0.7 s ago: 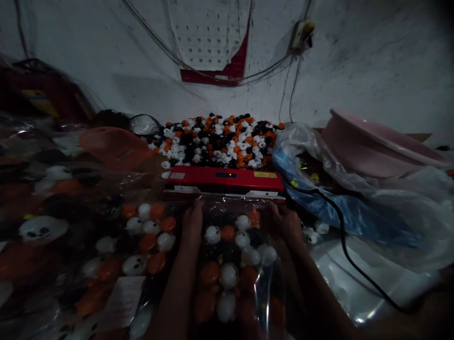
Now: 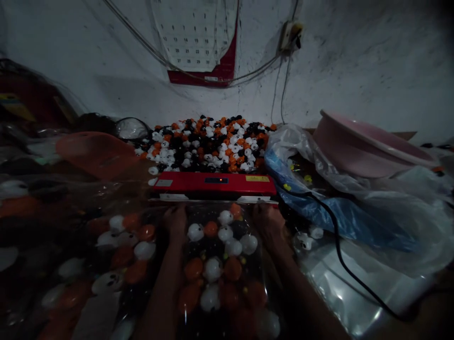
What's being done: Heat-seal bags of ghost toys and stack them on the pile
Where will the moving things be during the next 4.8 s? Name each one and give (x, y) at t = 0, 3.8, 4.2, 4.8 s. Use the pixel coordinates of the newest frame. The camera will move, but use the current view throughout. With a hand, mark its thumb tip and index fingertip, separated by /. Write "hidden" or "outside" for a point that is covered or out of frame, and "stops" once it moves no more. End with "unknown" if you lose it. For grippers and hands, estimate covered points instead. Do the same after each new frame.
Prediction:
clear bag of ghost toys: (223, 269) (232, 271) (228, 269) outside
left hand: (186, 203)/(185, 205) outside outside/(188, 321) unknown

